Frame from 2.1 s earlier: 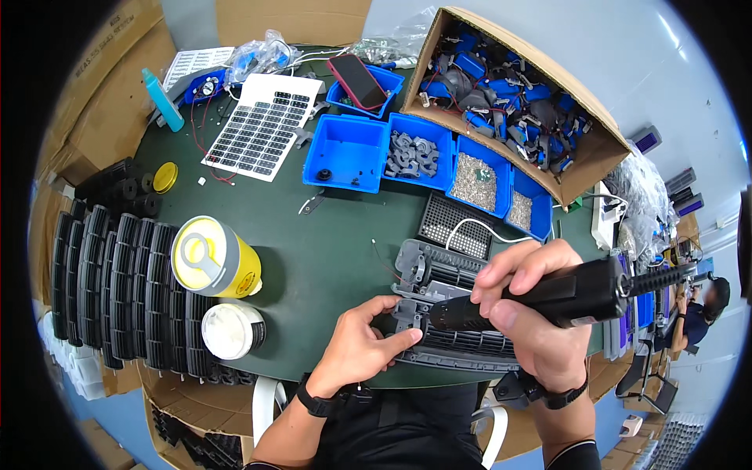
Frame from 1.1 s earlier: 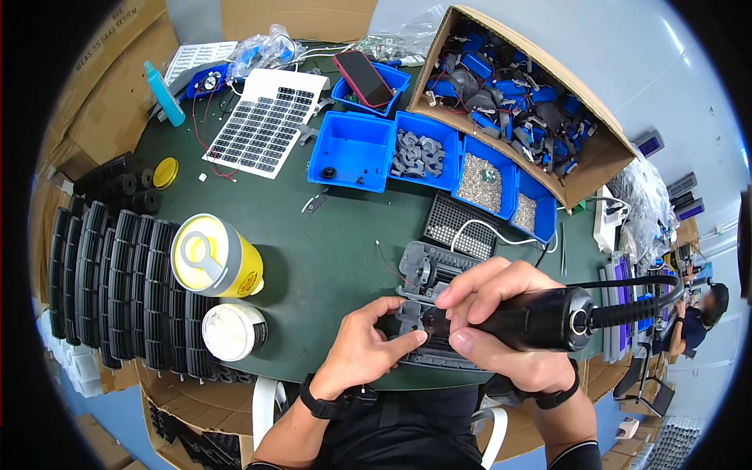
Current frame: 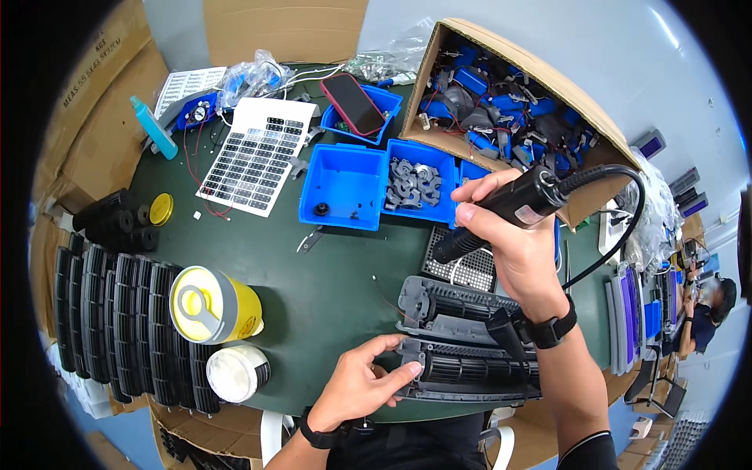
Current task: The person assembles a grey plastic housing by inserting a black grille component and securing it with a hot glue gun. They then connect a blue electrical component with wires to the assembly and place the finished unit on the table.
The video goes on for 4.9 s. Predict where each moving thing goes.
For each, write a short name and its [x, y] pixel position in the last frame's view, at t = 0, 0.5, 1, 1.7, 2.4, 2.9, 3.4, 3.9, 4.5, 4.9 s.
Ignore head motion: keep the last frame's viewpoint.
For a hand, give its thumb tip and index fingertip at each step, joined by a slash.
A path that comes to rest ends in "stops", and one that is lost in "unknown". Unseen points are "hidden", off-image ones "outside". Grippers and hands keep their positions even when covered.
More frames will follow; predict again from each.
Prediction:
black electric screwdriver: [503, 213] [493, 211] [532, 228] [517, 397] [490, 425] [622, 315] [572, 312] [577, 318] [584, 327] [584, 327]
grey fan housing with black rotor: [472, 371] [473, 372] [476, 370] [469, 368] [450, 364] [476, 363] [478, 360] [479, 367] [488, 387] [522, 356]
grey fan housing with black rotor: [470, 311] [470, 311] [470, 311] [470, 311] [470, 311] [470, 311] [470, 311] [481, 303] [580, 284] [538, 301]
left hand: [416, 366]/[406, 345] [419, 365]/[406, 344] [421, 358]/[409, 342] [424, 350]/[414, 338] [420, 353]/[407, 332] [410, 350]/[403, 331] [411, 350]/[404, 329] [434, 376]/[404, 335] [507, 385]/[531, 243] [563, 344]/[626, 222]
right hand: [461, 212]/[479, 194] [449, 214]/[467, 200] [488, 221]/[508, 199] [460, 405]/[487, 387] [427, 444]/[439, 433] [649, 257]/[628, 267] [564, 306]/[579, 285] [508, 301]/[508, 290] [574, 313]/[576, 326] [524, 338]/[529, 333]

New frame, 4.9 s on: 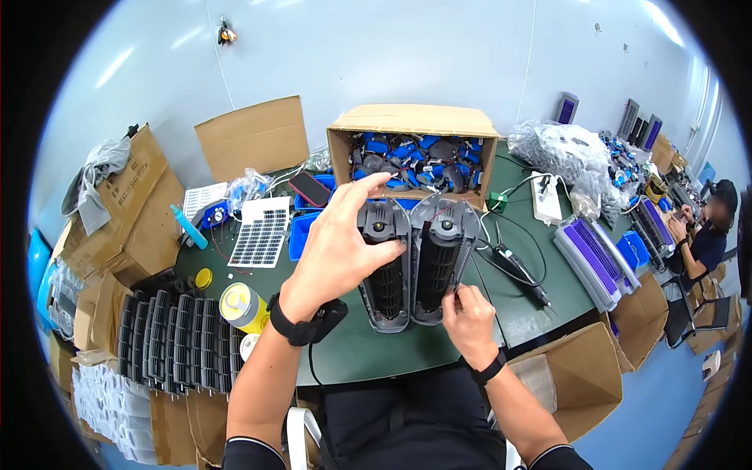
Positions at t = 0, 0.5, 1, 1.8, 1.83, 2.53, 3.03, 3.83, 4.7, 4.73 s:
grey cap with blue battery and wires: hidden hidden hidden hidden hidden hidden hidden [476, 207] [403, 382] [401, 383]
grey cap with blue battery and wires: hidden hidden hidden hidden hidden hidden hidden [345, 235] [339, 311] [339, 311]
left hand: [396, 248]/[384, 176] [347, 254]/[331, 225] [383, 304]/[378, 295] [380, 301]/[377, 292] [379, 300]/[376, 292] [341, 172]/[338, 171] [414, 181]/[402, 184] [341, 228]/[333, 216] [396, 378]/[397, 355] [396, 378]/[398, 359]
right hand: [452, 293]/[454, 288] [482, 225]/[506, 184] [441, 298]/[442, 287] [427, 296]/[428, 291] [426, 296]/[427, 291] [483, 205]/[483, 200] [443, 189]/[457, 188] [489, 198]/[487, 215] [409, 394]/[409, 367] [405, 396]/[405, 369]

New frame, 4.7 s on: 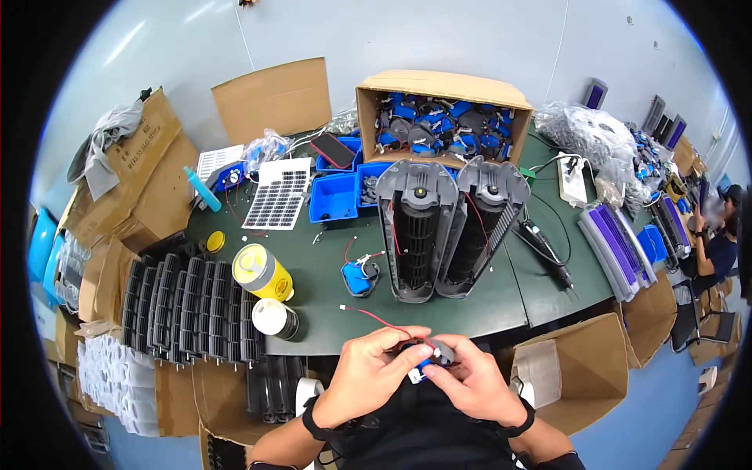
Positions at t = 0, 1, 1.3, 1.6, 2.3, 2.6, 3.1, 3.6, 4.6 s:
grey cap with blue battery and wires: [425, 356] [421, 350] [414, 347] [410, 341] [416, 346] [415, 344] [403, 337] [406, 336] [399, 333]
left hand: [422, 351]/[424, 330] [399, 331]/[430, 334] [394, 325]/[432, 320] [399, 322]/[426, 323] [412, 324]/[438, 328] [402, 323]/[432, 345] [392, 317]/[410, 311] [399, 317]/[415, 298] [383, 313]/[406, 294]
right hand: [428, 371]/[429, 341] [430, 361]/[411, 341] [413, 370]/[406, 339] [446, 328]/[458, 320] [422, 344]/[430, 316] [421, 341]/[422, 323] [428, 350]/[418, 332] [430, 350]/[425, 338] [419, 333]/[429, 329]

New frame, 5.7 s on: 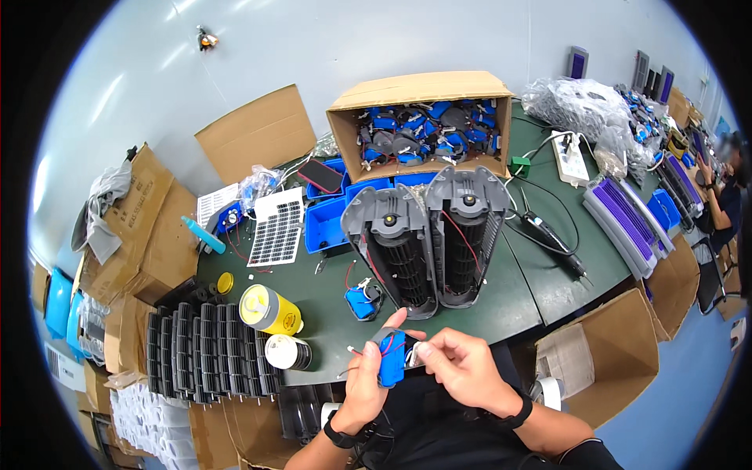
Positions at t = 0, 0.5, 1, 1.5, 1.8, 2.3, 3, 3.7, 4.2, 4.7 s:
grey fan housing with black rotor: [464, 235] [464, 235] [464, 235] [464, 235] [472, 246] [512, 291] [523, 308] [523, 312] [521, 309] [513, 300]
grey cap with blue battery and wires: [394, 356] [368, 357] [381, 376] [341, 355] [357, 365] [615, 250] [619, 268] [618, 283] [604, 294] [581, 251]
left hand: [367, 339]/[399, 312] [341, 330]/[395, 314] [384, 373]/[398, 326] [303, 327]/[354, 315] [314, 328]/[368, 311] [542, 240]/[540, 198] [526, 295]/[548, 222] [516, 314]/[547, 243] [516, 320]/[545, 242] [537, 229]/[511, 205]
right hand: [423, 346]/[425, 361] [426, 373]/[432, 379] [410, 370]/[413, 378] [476, 237]/[480, 171] [450, 266]/[448, 216] [478, 317]/[468, 248] [482, 311]/[477, 261] [477, 321]/[478, 264] [471, 322]/[478, 264] [481, 332]/[467, 251]

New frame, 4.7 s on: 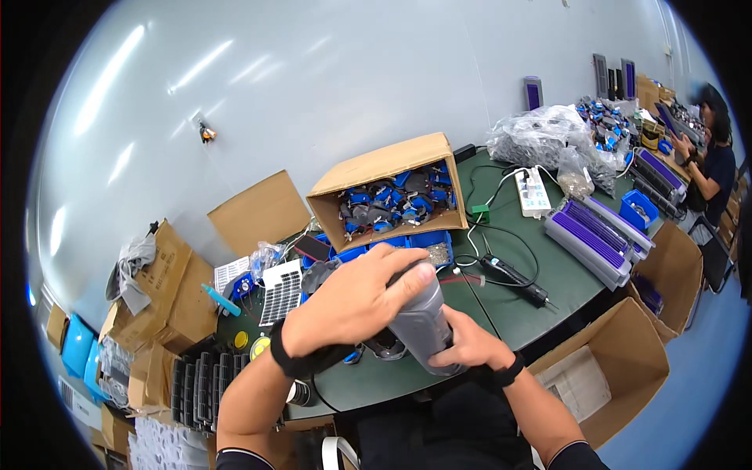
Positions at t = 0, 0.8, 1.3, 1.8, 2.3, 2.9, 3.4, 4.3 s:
grey fan housing with black rotor: [425, 327] [429, 321] [438, 324] [449, 265] stops
grey cap with blue battery and wires: [414, 282] [406, 290] [418, 251] [424, 227] stops
grey cap with blue battery and wires: [351, 355] [351, 355] [351, 355] [351, 347] [356, 360] [366, 408] [368, 411] [364, 396]
left hand: [425, 272]/[421, 256] [438, 268]/[437, 273] [438, 246]/[434, 245] [352, 366]/[335, 339] [366, 375]/[335, 337] [350, 409]/[344, 388] [358, 398]/[356, 396] [337, 385]/[348, 378]
right hand: [433, 360]/[416, 296] [424, 366]/[432, 318] [432, 343]/[479, 293] [440, 301]/[470, 259] [480, 330]/[495, 300] [375, 408]/[370, 404] [371, 405]/[376, 408] [373, 397]/[368, 395]

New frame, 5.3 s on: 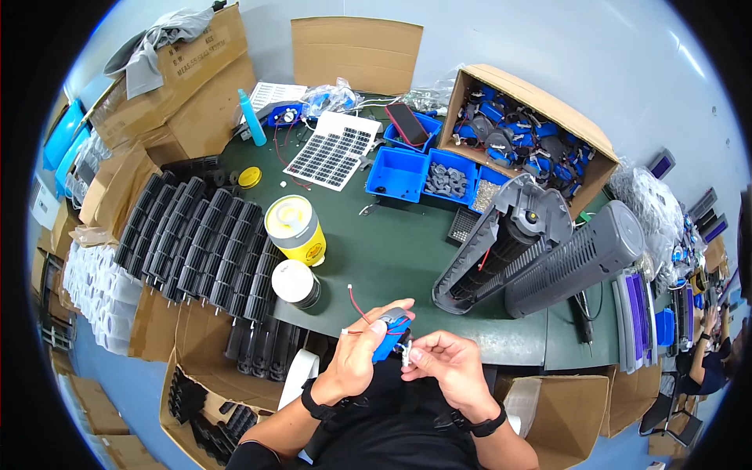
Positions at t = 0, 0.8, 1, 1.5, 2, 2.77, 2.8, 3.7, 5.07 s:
grey fan housing with black rotor: [502, 244] [502, 244] [502, 244] [502, 244] [502, 244] [502, 244] [502, 244] [502, 244] [470, 294]
grey cap with blue battery and wires: [389, 336] [394, 335] [399, 333] [401, 336] [401, 332] [400, 331] [399, 331] [396, 324] [521, 235]
left hand: [379, 319]/[403, 298] [379, 319]/[403, 302] [385, 321]/[408, 304] [393, 317]/[412, 315] [391, 314]/[415, 303] [385, 314]/[414, 302] [385, 313]/[414, 302] [375, 293]/[420, 300] [532, 256]/[554, 208]
right hand: [413, 349]/[411, 348] [417, 335]/[414, 339] [420, 339]/[436, 318] [404, 339]/[409, 328] [417, 339]/[418, 342] [418, 335]/[417, 341] [418, 335]/[417, 341] [442, 332]/[437, 336] [455, 309]/[448, 269]

